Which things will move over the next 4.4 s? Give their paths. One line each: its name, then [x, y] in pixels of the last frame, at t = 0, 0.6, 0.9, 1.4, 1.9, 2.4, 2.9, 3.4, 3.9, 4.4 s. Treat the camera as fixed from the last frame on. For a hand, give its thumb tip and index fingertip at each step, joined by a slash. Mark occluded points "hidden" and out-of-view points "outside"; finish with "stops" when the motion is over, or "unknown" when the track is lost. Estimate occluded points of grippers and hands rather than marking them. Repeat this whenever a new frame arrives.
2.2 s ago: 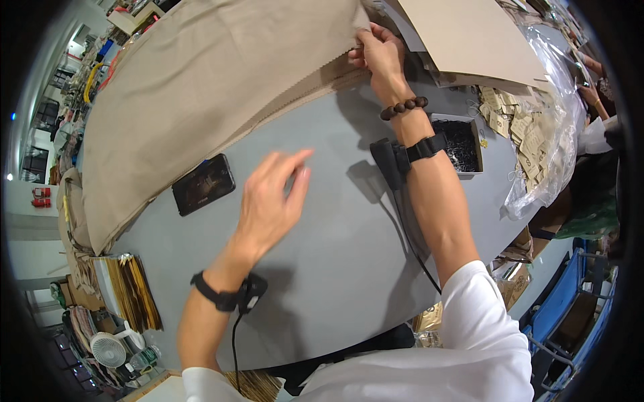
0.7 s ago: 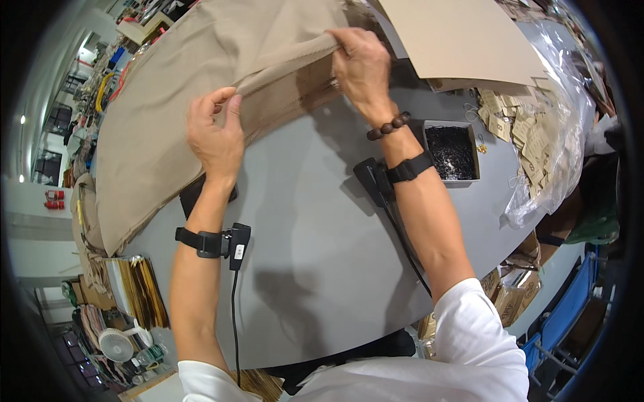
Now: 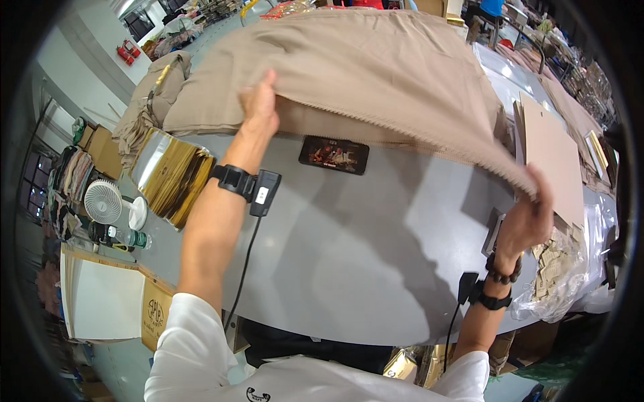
beige cloth: [352, 75] [303, 111] [275, 140] [299, 133] [347, 231] [265, 281] outside [322, 261] [326, 252] [312, 289]
left hand: [273, 71]/[274, 70] [174, 127]/[176, 127] [151, 152]/[153, 152] [278, 222]/[289, 209] [218, 215]/[221, 200] [105, 149]/[114, 134] [47, 233]/[48, 218] [192, 286]/[194, 272] [234, 158]/[230, 155] [191, 240]/[193, 233]
right hand: [529, 188]/[535, 168] [573, 264]/[573, 253] [568, 252]/[569, 239] [303, 233]/[290, 190] [564, 349]/[587, 332] [583, 166]/[573, 146] unknown

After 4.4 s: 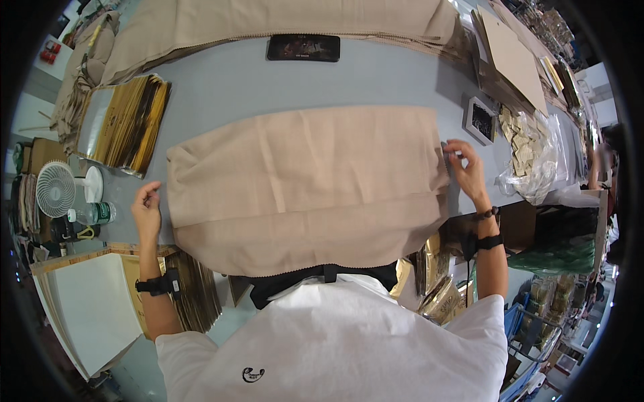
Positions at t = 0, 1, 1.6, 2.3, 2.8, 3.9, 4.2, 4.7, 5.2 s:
beige cloth: [307, 189] [298, 191] [249, 194] [288, 174] [339, 159] [339, 159] [339, 159] [339, 159] [318, 162]
white and tan cardboard sheet: [511, 58] [511, 58] [511, 58] [511, 58] [511, 58] [513, 54] [466, 57] [266, 158] [251, 168]
left hand: [158, 186]/[157, 178] [151, 181]/[150, 171] [148, 173]/[153, 173] [188, 151]/[186, 149] [183, 175]/[165, 158] [183, 183]/[168, 167] [191, 169]/[184, 150] [212, 174]/[207, 163] [194, 186]/[176, 169]
right hand: [448, 155]/[447, 142] [445, 177]/[441, 174] [393, 178]/[399, 152] [410, 157]/[411, 131] [429, 141]/[432, 122] [517, 70]/[520, 70] [526, 74]/[512, 69] [430, 143]/[431, 134] [438, 135]/[442, 140]

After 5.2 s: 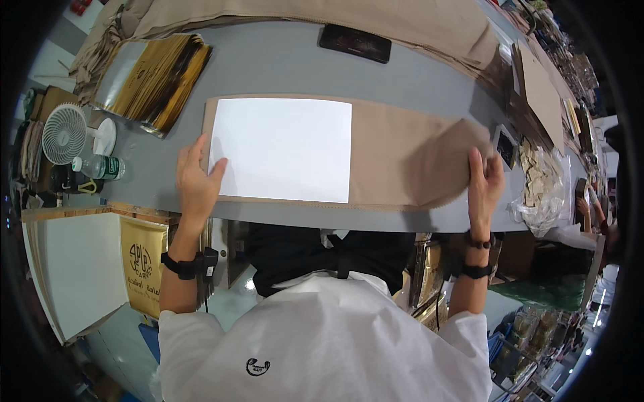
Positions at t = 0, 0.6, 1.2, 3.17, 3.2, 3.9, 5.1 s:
beige cloth: [372, 153] [280, 149] [278, 149] [358, 149] stops
white and tan cardboard sheet: [282, 150] [217, 105] hidden hidden hidden hidden hidden
left hand: [218, 156]/[203, 134] [229, 148]/[230, 130] [219, 146]/[205, 130] [286, 154]/[267, 124] [288, 154]/[269, 123] [294, 152]/[278, 122] [288, 150]/[276, 120]
right hand: [470, 152]/[472, 158] [310, 172]/[303, 156] [333, 197]/[330, 174] [511, 158]/[515, 154] [511, 157]/[515, 155] [520, 167]/[520, 170] [387, 167]/[386, 151]

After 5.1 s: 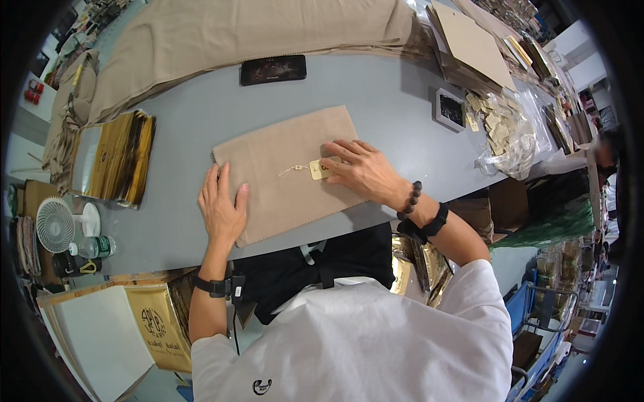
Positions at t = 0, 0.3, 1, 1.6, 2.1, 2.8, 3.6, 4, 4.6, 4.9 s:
cream hang tag with string: [320, 169] [326, 168] [326, 168] [326, 168] [326, 168] [326, 168] [320, 163] [302, 177] [296, 187] [294, 190]
small black safety pin: hidden hidden hidden hidden [287, 213] [291, 219] [261, 193] [254, 208] [244, 231] [245, 235]
left hand: [243, 188]/[225, 165] [241, 188]/[224, 165] [245, 190]/[226, 168] [235, 195]/[225, 179] [289, 217]/[290, 214] [285, 218]/[285, 217] [256, 199]/[255, 198] [244, 214]/[245, 212] [239, 234]/[236, 231] [241, 229]/[237, 229]
right hand: [334, 174]/[327, 159] [431, 113]/[431, 110] [444, 113]/[446, 113] [417, 113]/[412, 105] [298, 214]/[292, 208] [298, 218]/[296, 212] [276, 189]/[275, 180] [270, 210]/[268, 204] [258, 222]/[259, 220] [255, 226]/[253, 225]

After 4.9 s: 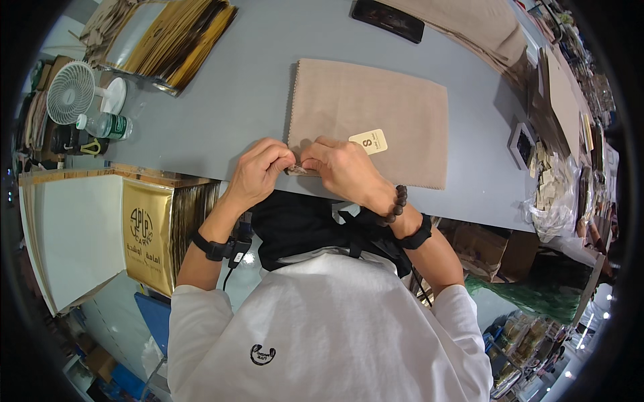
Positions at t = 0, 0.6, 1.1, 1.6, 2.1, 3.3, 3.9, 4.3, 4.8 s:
beige cloth: [367, 121] [367, 121] [367, 121] [367, 121] [367, 121] [367, 121] [408, 135] [383, 161] [388, 169]
cream hang tag with string: [368, 143] [365, 143] [363, 144] [364, 146] [407, 139] [407, 139] [409, 156] [378, 180] [371, 164]
gold packaging bag with clear window: [151, 40] [151, 40] [151, 40] [151, 40] [149, 39] [270, 59] [272, 52] [312, 50] [303, 57]
left hand: [292, 158]/[287, 157] [292, 162]/[290, 161] [289, 162]/[294, 162] [286, 166]/[288, 168] [145, 60]/[138, 59] [271, 131]/[266, 131] [314, 100]/[306, 96] [317, 108]/[315, 101] [307, 134]/[304, 127]
right hand: [310, 162]/[308, 159] [305, 162]/[305, 159] [306, 166]/[303, 154] [307, 170]/[299, 160] [342, 152]/[336, 146] [313, 128]/[318, 114] [382, 91]/[388, 75] [355, 115]/[362, 98] [334, 121]/[337, 106]

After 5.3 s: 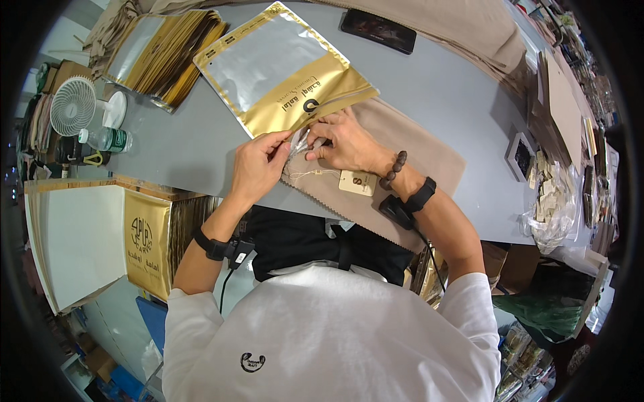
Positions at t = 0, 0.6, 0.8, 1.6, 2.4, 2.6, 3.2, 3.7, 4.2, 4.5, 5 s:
beige cloth: [377, 176] [378, 173] [379, 175] [365, 209] [361, 202] [355, 192] [361, 195] [370, 193] [339, 187] [334, 181] [321, 164]
cream hang tag with string: [357, 182] [350, 171] [350, 172] [344, 195] [339, 181] [325, 174] [331, 179] [332, 173] [314, 147] [313, 133] hidden
gold packaging bag with clear window: [285, 75] [277, 80] [281, 88] [321, 86] [299, 92] [277, 90] [297, 91] [301, 89] [295, 74] [297, 67] [297, 87]
left hand: [287, 146]/[286, 134] [288, 154]/[286, 138] [309, 166]/[309, 148] [318, 156]/[317, 141] [303, 171]/[311, 153] [302, 167]/[307, 148] [310, 172]/[322, 152] [309, 170]/[318, 148] [317, 196]/[313, 180] [315, 155]/[312, 145] [324, 175]/[329, 157]
right hand: [310, 158]/[314, 140] [301, 146]/[307, 112] [305, 140]/[308, 115] [305, 161]/[308, 142] [351, 143]/[350, 131] [323, 132]/[323, 110] [406, 202]/[414, 177] [389, 233]/[372, 222] [380, 229]/[366, 211] [376, 226]/[353, 208] [350, 179]/[326, 152]

